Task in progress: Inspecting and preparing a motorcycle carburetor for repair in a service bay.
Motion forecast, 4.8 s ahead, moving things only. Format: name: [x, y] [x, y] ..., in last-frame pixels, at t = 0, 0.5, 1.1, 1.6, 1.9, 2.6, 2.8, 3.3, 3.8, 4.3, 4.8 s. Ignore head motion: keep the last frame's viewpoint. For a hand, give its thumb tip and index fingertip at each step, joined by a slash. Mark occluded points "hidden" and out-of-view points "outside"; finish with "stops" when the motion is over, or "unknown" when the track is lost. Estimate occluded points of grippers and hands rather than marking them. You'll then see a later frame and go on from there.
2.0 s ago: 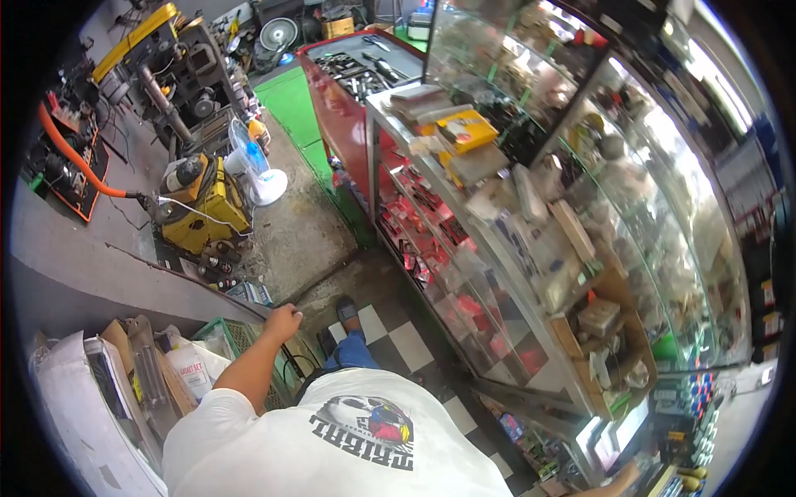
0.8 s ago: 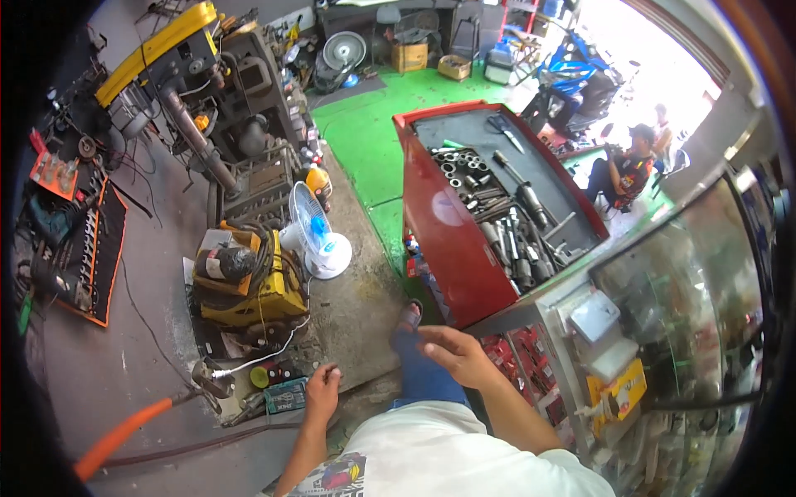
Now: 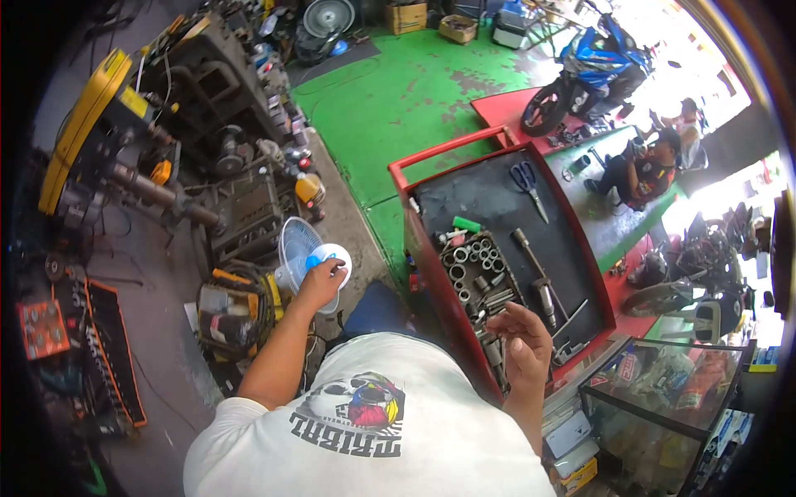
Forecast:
left hand: [344, 269]/[341, 262] [353, 180]/[349, 179] [339, 91]/[339, 93] [377, 65]/[372, 68] [404, 45]/[398, 47] [440, 19]/[434, 20] [436, 21]/[430, 23] [496, 2]/[492, 3] [528, 9]/[526, 10] [545, 4]/[541, 2] [544, 12]/[537, 6]
right hand: [517, 345]/[511, 304] [512, 212]/[522, 196] [435, 73]/[445, 73] [484, 35]/[491, 37] [487, 78]/[494, 84] [504, 72]/[504, 77] [533, 60]/[536, 65] [525, 50]/[524, 53] [560, 58]/[560, 61] [571, 41]/[574, 46] [565, 17]/[563, 13]

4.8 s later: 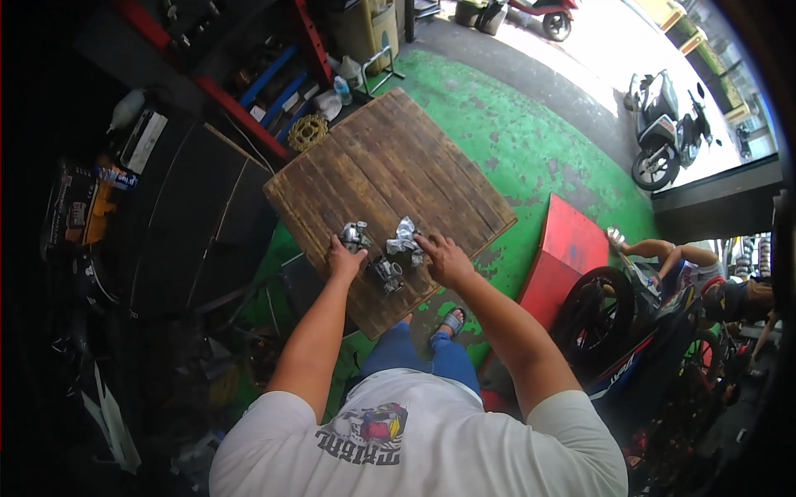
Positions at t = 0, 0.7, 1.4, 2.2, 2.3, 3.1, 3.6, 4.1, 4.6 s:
silver metal intake manifold: [354, 236] [345, 237] [362, 237] [534, 453] [529, 465] outside outside outside outside
black and silver carburetor (throttle body): [387, 275] [387, 275] [406, 283] outside outside outside outside outside outside
crumpled white rag: [405, 239] [431, 277] [421, 277] hidden hidden hidden hidden hidden hidden
left hand: [364, 251]/[334, 233] [349, 247]/[348, 250] [363, 252]/[362, 242] [541, 443]/[531, 450] [537, 456]/[526, 464] outside outside outside outside
right hand: [433, 266]/[418, 241] [435, 281]/[432, 272] [417, 276]/[415, 277] outside outside outside outside outside outside

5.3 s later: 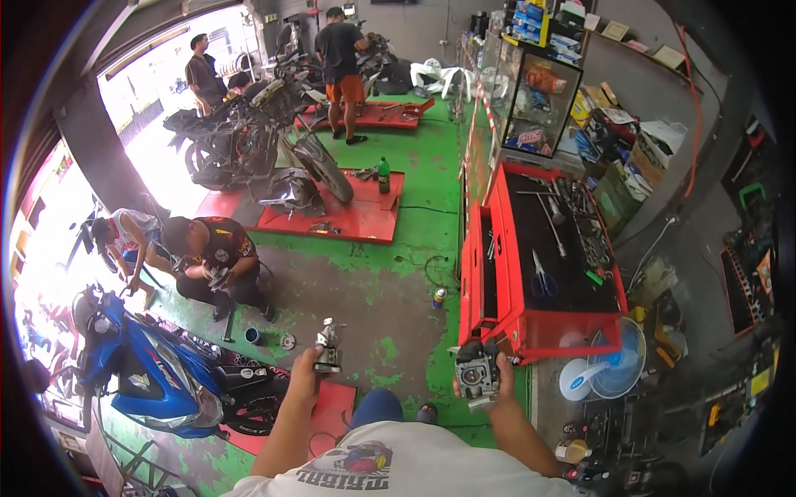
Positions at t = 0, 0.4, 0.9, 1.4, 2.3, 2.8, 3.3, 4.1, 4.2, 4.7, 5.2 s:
silver metal intake manifold: [328, 347] [324, 265] [327, 187] [373, 138] [394, 93] [392, 89] [390, 80] [412, 69] [412, 70] [409, 63] [406, 70]
black and silver carburetor (throttle body): [478, 374] [454, 268] [437, 192] [446, 139] [453, 101] [456, 44] [443, 81] [454, 84] [452, 82] [446, 68] [430, 72]
left hand: [317, 349]/[326, 350] [314, 266]/[322, 267] [319, 186]/[325, 190] [367, 137]/[372, 142] [390, 91]/[393, 96] [390, 87]/[392, 92] [389, 79]/[390, 83] [411, 68]/[410, 73] [411, 68]/[410, 73] [409, 61]/[408, 66] [408, 68]/[408, 73]
right hand: [508, 354]/[465, 356] [476, 249]/[442, 256] [455, 181]/[434, 185] [456, 130]/[444, 134] [460, 95]/[447, 98] [457, 42]/[446, 40] [445, 76]/[440, 82] [456, 80]/[452, 82] [454, 78]/[450, 80] [448, 66]/[447, 66] [429, 68]/[427, 71]

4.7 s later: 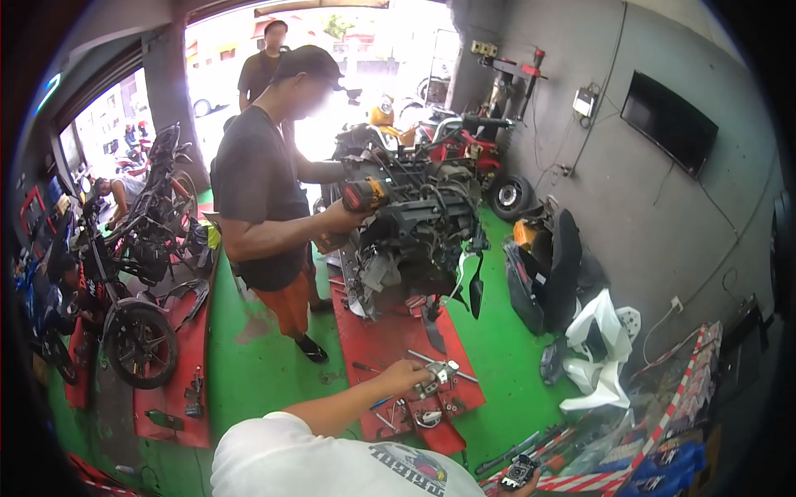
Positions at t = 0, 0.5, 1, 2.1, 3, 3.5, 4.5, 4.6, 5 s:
silver metal intake manifold: [435, 378] [399, 387] [437, 424] [535, 339] [522, 268] [497, 240] [453, 171] [447, 170] [436, 162]
black and silver carburetor (throttle body): [520, 472] [525, 406] hidden [587, 372] [576, 313] [551, 257] [495, 187] [493, 184] [461, 162]
left hand: [431, 377]/[424, 379] [398, 390]/[390, 396] [440, 428]/[431, 435] [538, 340]/[529, 348] [523, 267]/[519, 276] [496, 239]/[496, 247] [453, 172]/[454, 177] [448, 170]/[448, 175] [443, 162]/[436, 166]
right hand: [540, 467]/[531, 470] [541, 393]/[527, 396] [536, 426]/[537, 430] [586, 365]/[585, 374] [575, 299]/[571, 303] [553, 245]/[546, 252] [500, 183]/[493, 187] [497, 179]/[490, 182] [463, 156]/[457, 161]

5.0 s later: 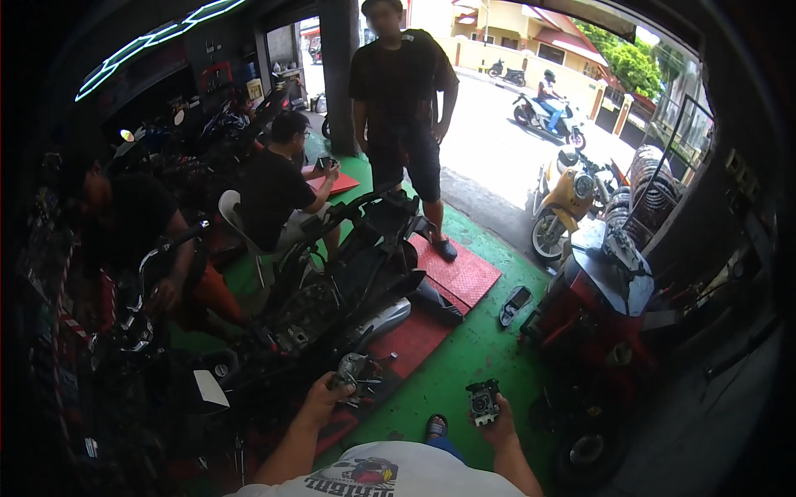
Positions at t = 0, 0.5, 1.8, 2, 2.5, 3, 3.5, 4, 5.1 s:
silver metal intake manifold: [352, 375] [374, 360] [268, 340] [274, 326] [303, 312] [303, 264] [284, 283] [249, 278] [257, 263]
black and silver carburetor (throttle body): [484, 401] [402, 357] [303, 331] [307, 316] [333, 299] [322, 251] [319, 260] [328, 258] [307, 237]
crumpled white rag: hidden hidden [340, 270] [397, 209] [405, 197] stops
left hand: [353, 389]/[351, 380] [375, 372]/[377, 356] [264, 355]/[282, 336] [271, 342]/[286, 321] [306, 321]/[310, 308] [307, 267]/[309, 259] [285, 284]/[287, 279] [239, 285]/[250, 275] [262, 261]/[253, 260]
right hand: [501, 396]/[483, 394] [418, 342]/[405, 340] [348, 275]/[343, 268] [397, 215]/[400, 208] [395, 215]/[405, 187] [334, 258]/[320, 253] [333, 250]/[315, 258] [336, 237]/[316, 257] [324, 220]/[302, 225]

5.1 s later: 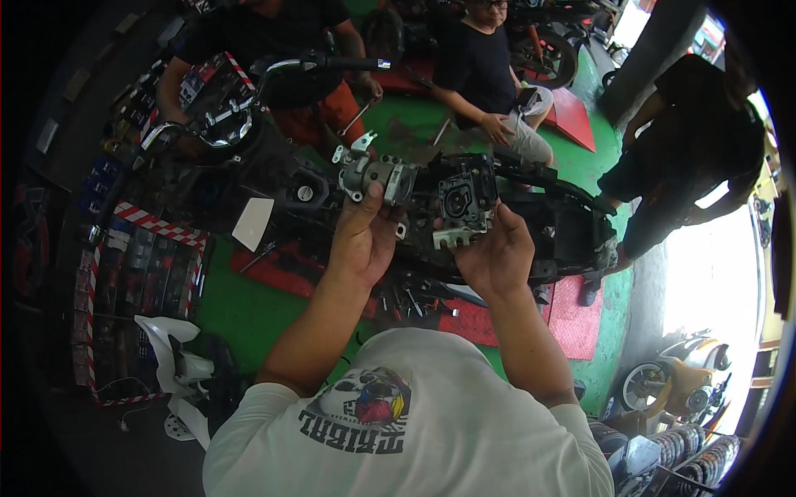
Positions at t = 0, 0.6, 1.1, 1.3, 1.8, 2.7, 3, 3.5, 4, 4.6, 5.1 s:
silver metal intake manifold: [376, 176] [386, 180] [395, 189] [389, 193] [381, 198] [392, 212] [392, 210] [393, 213] [393, 219] [393, 209] [394, 195]
left hand: [376, 184]/[379, 164] [395, 199]/[385, 170] [407, 207]/[388, 181] [399, 206]/[383, 180] [368, 207]/[385, 183] [411, 232]/[376, 198] [412, 231]/[375, 195] [413, 234]/[372, 195] [416, 244]/[367, 198] [418, 232]/[372, 191] [404, 211]/[391, 181]
right hand: [500, 206]/[475, 179] [468, 219]/[480, 180] [463, 222]/[473, 184] [468, 224]/[476, 183] [469, 231]/[475, 189] unknown

